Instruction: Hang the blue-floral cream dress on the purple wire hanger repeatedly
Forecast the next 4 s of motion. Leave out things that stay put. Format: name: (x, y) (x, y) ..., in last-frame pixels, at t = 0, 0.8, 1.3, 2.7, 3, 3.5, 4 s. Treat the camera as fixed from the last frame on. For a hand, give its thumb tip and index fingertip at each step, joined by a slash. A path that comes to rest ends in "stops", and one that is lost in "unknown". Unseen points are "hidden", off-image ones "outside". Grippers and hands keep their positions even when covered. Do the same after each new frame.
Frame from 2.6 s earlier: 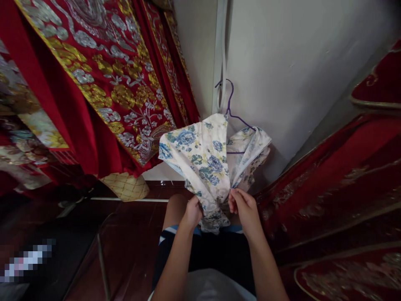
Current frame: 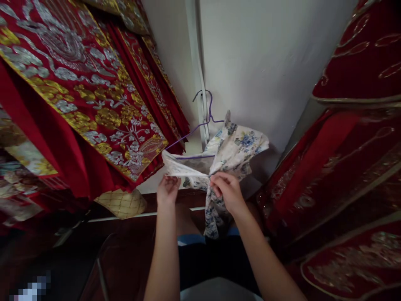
blue-floral cream dress: (221, 166) (219, 220) (222, 209) (212, 187) (220, 178) (226, 173) (222, 171)
purple wire hanger: (208, 132) (208, 132) (208, 132) (219, 132) (215, 128) (214, 123) (213, 122)
left hand: (171, 175)/(170, 180) (214, 191)/(218, 195) (209, 228)/(210, 225) (188, 142)/(193, 133) (181, 142)/(188, 139) (169, 145)/(169, 144) (169, 160)/(165, 152)
right hand: (212, 175)/(212, 184) (241, 188)/(223, 198) (219, 188)/(221, 186) (230, 158)/(228, 160) (251, 146)/(266, 126) (268, 129)/(262, 139) (294, 138)/(272, 139)

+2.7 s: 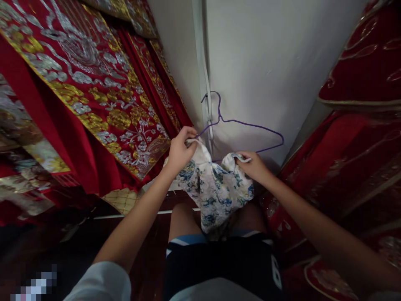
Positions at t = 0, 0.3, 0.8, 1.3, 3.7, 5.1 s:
blue-floral cream dress: (216, 188) (224, 179) (230, 174) (226, 172) (209, 178) (213, 179)
purple wire hanger: (224, 134) (221, 130) (219, 125) (218, 124) (211, 133) (211, 133)
left hand: (193, 144)/(198, 134) (186, 144)/(193, 140) (174, 146)/(174, 145) (174, 160)/(170, 153) (213, 218)/(209, 211) (220, 207)/(221, 207)
right hand: (234, 159)/(233, 162) (255, 148)/(271, 129) (272, 131)/(266, 141) (299, 140)/(276, 141) (224, 195)/(226, 203) (222, 201)/(221, 209)

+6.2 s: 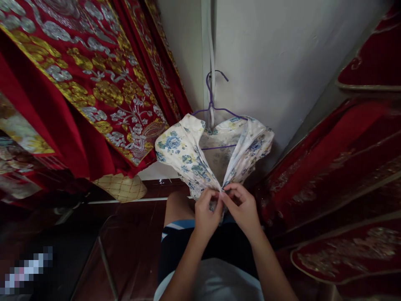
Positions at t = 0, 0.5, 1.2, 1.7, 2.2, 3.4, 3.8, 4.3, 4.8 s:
blue-floral cream dress: (213, 167) (213, 167) (209, 160) (216, 167) (216, 170) (222, 162) (222, 187) (215, 228) (233, 195)
left hand: (221, 197)/(221, 201) (220, 197)/(221, 202) (220, 202)/(220, 206) (206, 144)/(207, 129) (216, 130)/(217, 130) (167, 158)/(166, 158) (191, 171)/(191, 174) (220, 190)/(224, 194) (197, 208)/(193, 210)
right hand: (221, 193)/(224, 191) (224, 191)/(224, 192) (218, 129)/(217, 128) (222, 128)/(220, 128) (223, 135)/(220, 135) (226, 172)/(226, 174) (238, 188)/(237, 189) (222, 192)/(205, 203) (244, 177)/(240, 168)

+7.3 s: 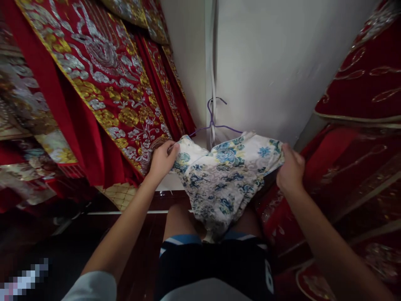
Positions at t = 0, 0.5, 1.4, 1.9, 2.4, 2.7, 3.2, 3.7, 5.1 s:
blue-floral cream dress: (223, 177) (216, 184) (188, 226) (212, 178) (216, 190) (211, 185) (211, 180) (210, 175) (219, 174)
purple wire hanger: (214, 131) (183, 149) (168, 190) (217, 137) stops
left hand: (178, 145)/(179, 148) (177, 142)/(178, 153) (208, 158)/(214, 155) (177, 167)/(183, 164) (193, 208)/(189, 200) (205, 212)/(200, 203) (212, 212)/(205, 201) (214, 214)/(220, 216) (176, 170)/(181, 179)
right hand: (285, 141)/(275, 146) (251, 153)/(232, 163) (248, 175)/(246, 184) (269, 139)/(261, 143) (288, 169)/(278, 169) (219, 202)/(221, 213) (222, 206)/(223, 214) (227, 155)/(226, 160) (218, 195)/(220, 200)

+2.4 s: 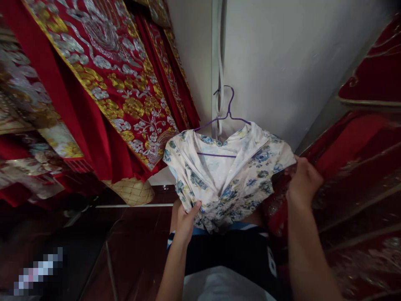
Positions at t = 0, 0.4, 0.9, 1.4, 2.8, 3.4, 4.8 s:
blue-floral cream dress: (224, 182) (219, 178) (218, 173) (218, 168) (227, 167) (233, 188) (227, 193)
purple wire hanger: (226, 127) (226, 127) (226, 127) (226, 127) (226, 127) (226, 127) (236, 133)
left hand: (201, 200)/(196, 193) (214, 204)/(208, 196) (220, 204)/(213, 193) (222, 207)/(228, 208) (182, 163)/(187, 172) (216, 176)/(217, 180) (181, 192)/(181, 197)
right hand: (301, 160)/(290, 161) (227, 195)/(229, 205) (231, 199)/(232, 206) (237, 147)/(235, 151) (226, 188)/(228, 193) (232, 202)/(234, 195) (244, 155)/(250, 163)

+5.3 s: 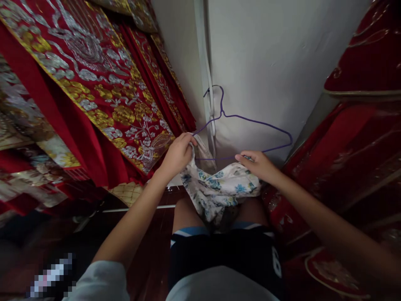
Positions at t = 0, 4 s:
purple wire hanger: (227, 134) (217, 127)
right hand: (236, 155)/(241, 164) (239, 211)/(229, 213)

